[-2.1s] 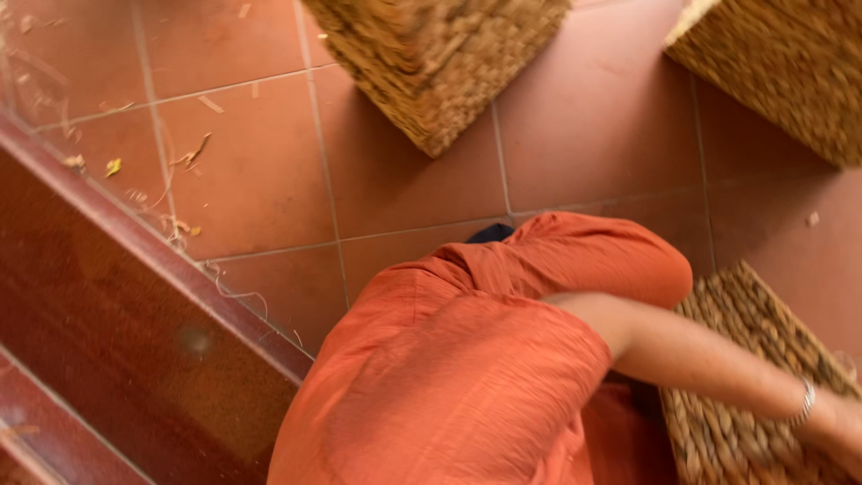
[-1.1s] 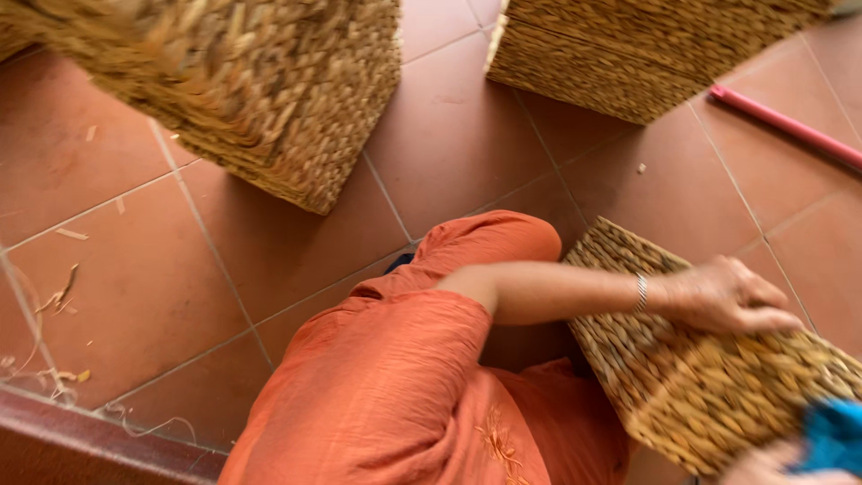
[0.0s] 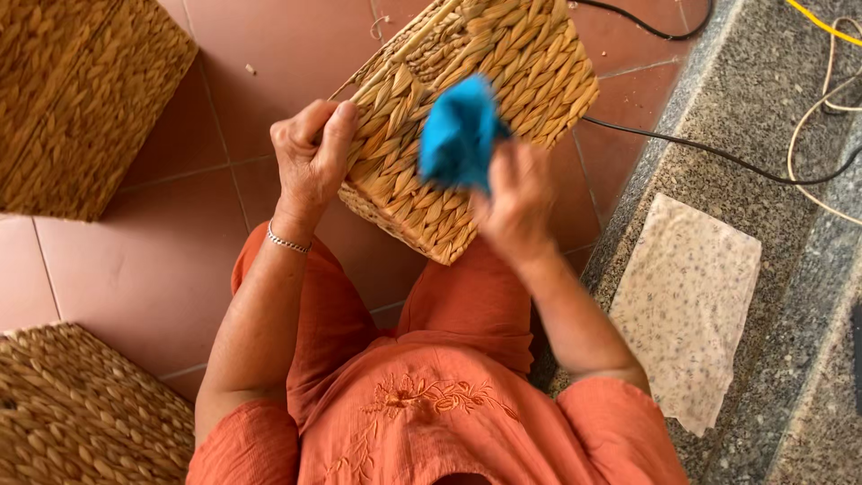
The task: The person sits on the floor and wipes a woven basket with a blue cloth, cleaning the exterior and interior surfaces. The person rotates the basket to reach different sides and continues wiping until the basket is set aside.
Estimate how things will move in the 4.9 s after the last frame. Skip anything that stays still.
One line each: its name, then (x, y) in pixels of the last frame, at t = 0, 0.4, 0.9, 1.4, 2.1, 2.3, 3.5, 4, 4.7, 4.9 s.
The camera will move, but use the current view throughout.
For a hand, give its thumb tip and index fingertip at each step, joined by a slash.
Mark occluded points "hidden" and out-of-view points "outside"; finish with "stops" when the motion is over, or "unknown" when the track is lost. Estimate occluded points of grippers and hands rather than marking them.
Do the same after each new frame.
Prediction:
woven rectangular basket: (458, 121) (438, 120) (440, 139) (457, 95) (456, 107) (460, 112) (425, 117) (440, 125) (334, 189) (345, 180)
blue cloth: (461, 135) (541, 48) outside (374, 198) (408, 168) (379, 135) (574, 74) (605, 63) (496, 123) (490, 156)
left hand: (349, 104)/(351, 117) (345, 107)/(345, 128) (356, 129)/(358, 144) (325, 105)/(320, 135) (324, 101)/(320, 136) (334, 109)/(332, 137) (306, 152)/(315, 129) (308, 164)/(313, 164) (258, 144)/(256, 172) (299, 132)/(290, 139)
right hand: (467, 171)/(497, 149) (525, 90)/(553, 78) (509, 28)/(536, 10) (404, 226)/(404, 194) (435, 199)/(441, 168) (406, 173)/(416, 128) (560, 93)/(588, 71) (588, 70)/(606, 63) (486, 123)/(475, 119) (496, 141)/(489, 133)

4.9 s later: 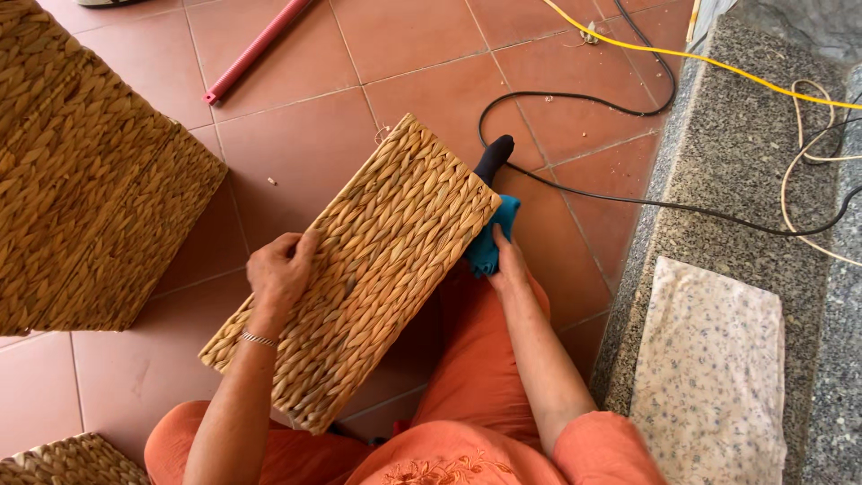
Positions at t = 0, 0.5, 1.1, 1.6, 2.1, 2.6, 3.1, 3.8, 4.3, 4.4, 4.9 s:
woven rectangular basket: (357, 269) (370, 267) (394, 261) (388, 263) (383, 261) (378, 248) (376, 263) (400, 274) (400, 249) (400, 256) (402, 277)
blue cloth: (493, 233) (422, 198) (340, 329) (396, 218) (433, 180) (295, 363) (477, 166) (510, 158) (371, 366) (395, 327) (447, 178)
left hand: (314, 232)/(305, 238) (307, 275)/(292, 259) (279, 311)/(280, 327) (263, 308)/(275, 321) (262, 304)/(269, 323) (237, 301)/(246, 300) (248, 319)/(272, 315) (285, 333)/(300, 325) (290, 303)/(291, 305) (293, 301)/(294, 300) (325, 312)/(326, 310)
right hand: (496, 220)/(489, 212) (428, 228)/(440, 196) (367, 329)/(353, 311) (389, 257)/(411, 215) (440, 204)/(453, 180) (327, 375)/(308, 355) (458, 192)/(486, 161) (496, 165)/(528, 136) (410, 363)/(385, 347) (426, 334)/(405, 312) (438, 209)/(464, 168)

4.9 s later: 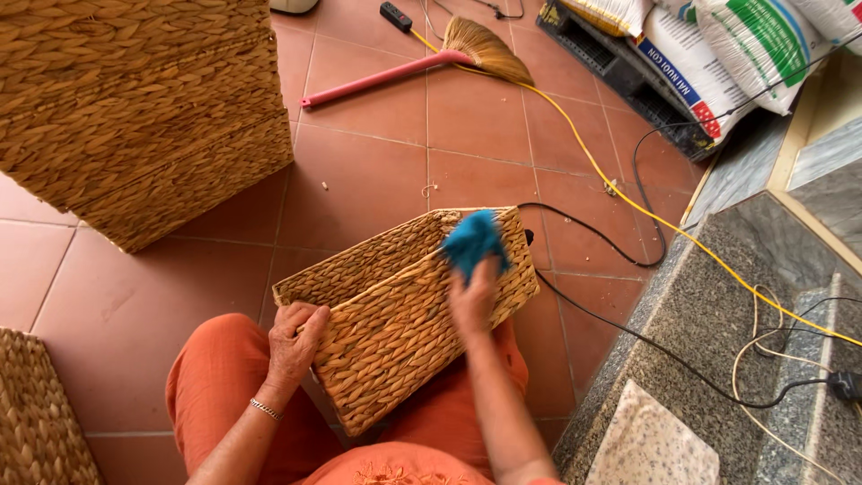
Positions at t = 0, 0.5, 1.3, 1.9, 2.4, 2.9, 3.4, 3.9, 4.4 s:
woven rectangular basket: (404, 310) (404, 307) (409, 305) (416, 286) (401, 301) (408, 299) (406, 301) (404, 291) (417, 275)
blue cloth: (474, 244) (471, 234) (422, 263) (350, 348) (519, 261) (373, 287) (422, 266) (471, 266) (311, 354)
left hand: (324, 312)/(323, 312) (330, 307)/(330, 311) (331, 312)/(332, 313) (304, 280)/(305, 283) (317, 297)/(311, 314) (313, 302)/(308, 310) (315, 298)/(303, 321) (303, 285)/(298, 291) (273, 284)/(279, 284)
right hand: (457, 265)/(490, 242) (472, 256)/(495, 231) (424, 283)/(451, 250) (358, 379)/(381, 353) (499, 277)/(537, 267) (389, 304)/(388, 278) (406, 296)/(444, 262) (464, 289)/(495, 258) (330, 389)/(328, 345)

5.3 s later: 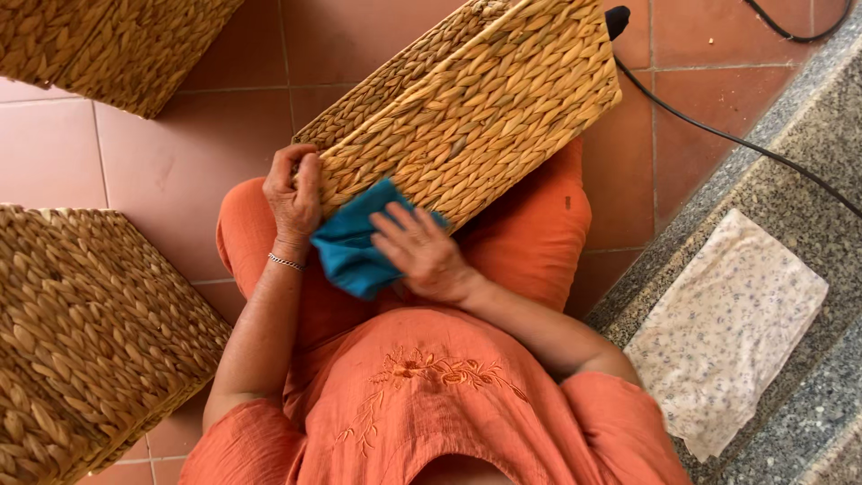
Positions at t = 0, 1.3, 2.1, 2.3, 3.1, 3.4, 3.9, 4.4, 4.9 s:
woven rectangular basket: (461, 108) (403, 81) (378, 139) (399, 150) (442, 117) (454, 107) (436, 104) (432, 101) (413, 122)
blue cloth: (364, 240) (590, 16) (547, 79) (538, 61) outside (299, 113) (541, 26) (413, 146) (376, 189)
left hand: (309, 156)/(311, 152) (359, 206)/(285, 179) (296, 213)/(251, 195) (312, 215)/(277, 205) (343, 207)/(343, 205) (349, 194)/(346, 195) (345, 181)/(344, 183) (331, 183)/(340, 175) (304, 207)/(331, 197)
right hand: (399, 250)/(381, 230) (571, 1)/outside (576, 28)/(575, 23) unknown

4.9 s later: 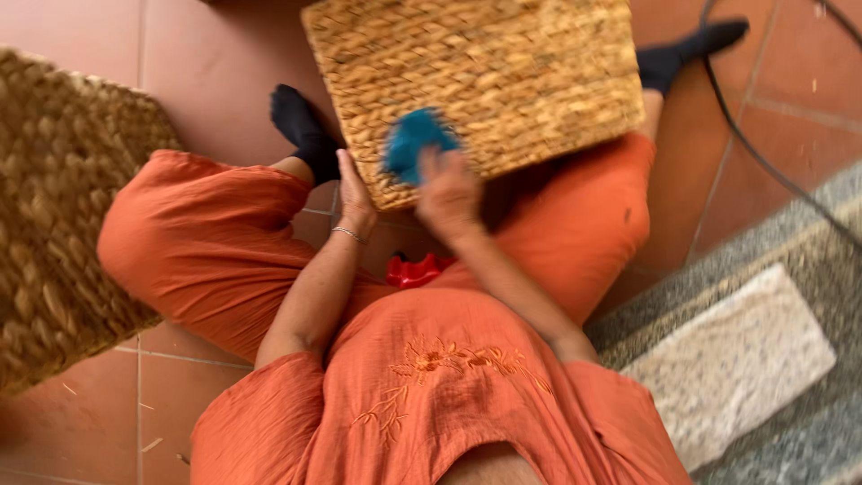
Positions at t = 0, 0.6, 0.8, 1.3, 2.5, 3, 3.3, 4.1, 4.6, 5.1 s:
woven rectangular basket: (474, 84) (467, 109) (476, 105) (505, 75) (519, 68) (500, 67) (490, 75) (471, 74) (465, 81) (475, 93)
blue cloth: (419, 145) (578, 87) (383, 159) (649, 5) (369, 78) (633, 43) (399, 137) (399, 158) (647, 106) (641, 113)
left hand: (340, 144)/(368, 140) (334, 152)/(351, 150) (329, 155)/(347, 149) (377, 144)/(379, 136) (385, 142)/(387, 139) (380, 140)/(382, 139) (366, 142)/(373, 135) (351, 146)/(357, 141) (349, 150)/(362, 145) (359, 152)/(382, 146)
right hand: (444, 174)/(447, 143) (558, 113)/(591, 96) (392, 187)/(398, 152) (619, 25)/(653, 13) (387, 114)/(388, 71) (599, 73)/(631, 57) (414, 168)/(421, 133) (422, 185)/(427, 158) (633, 103)/(644, 105) (645, 98)/(645, 96)

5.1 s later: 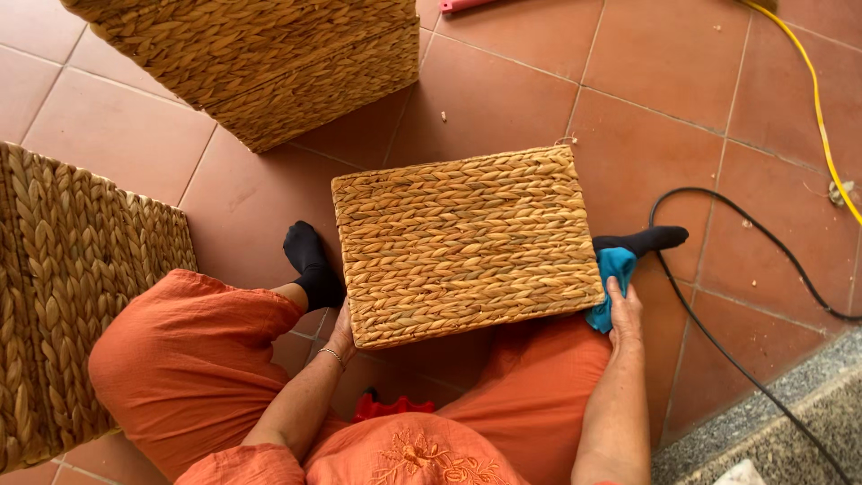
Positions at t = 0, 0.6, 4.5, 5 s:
woven rectangular basket: (466, 245) (457, 225) hidden hidden
blue cloth: (610, 283) (618, 275) (143, 137) (23, 233)
left hand: (354, 280)/(377, 277) (332, 245)/(336, 230) unknown
right hand: (612, 272)/(613, 269) (626, 275)/(615, 257) (124, 116)/(130, 111) outside

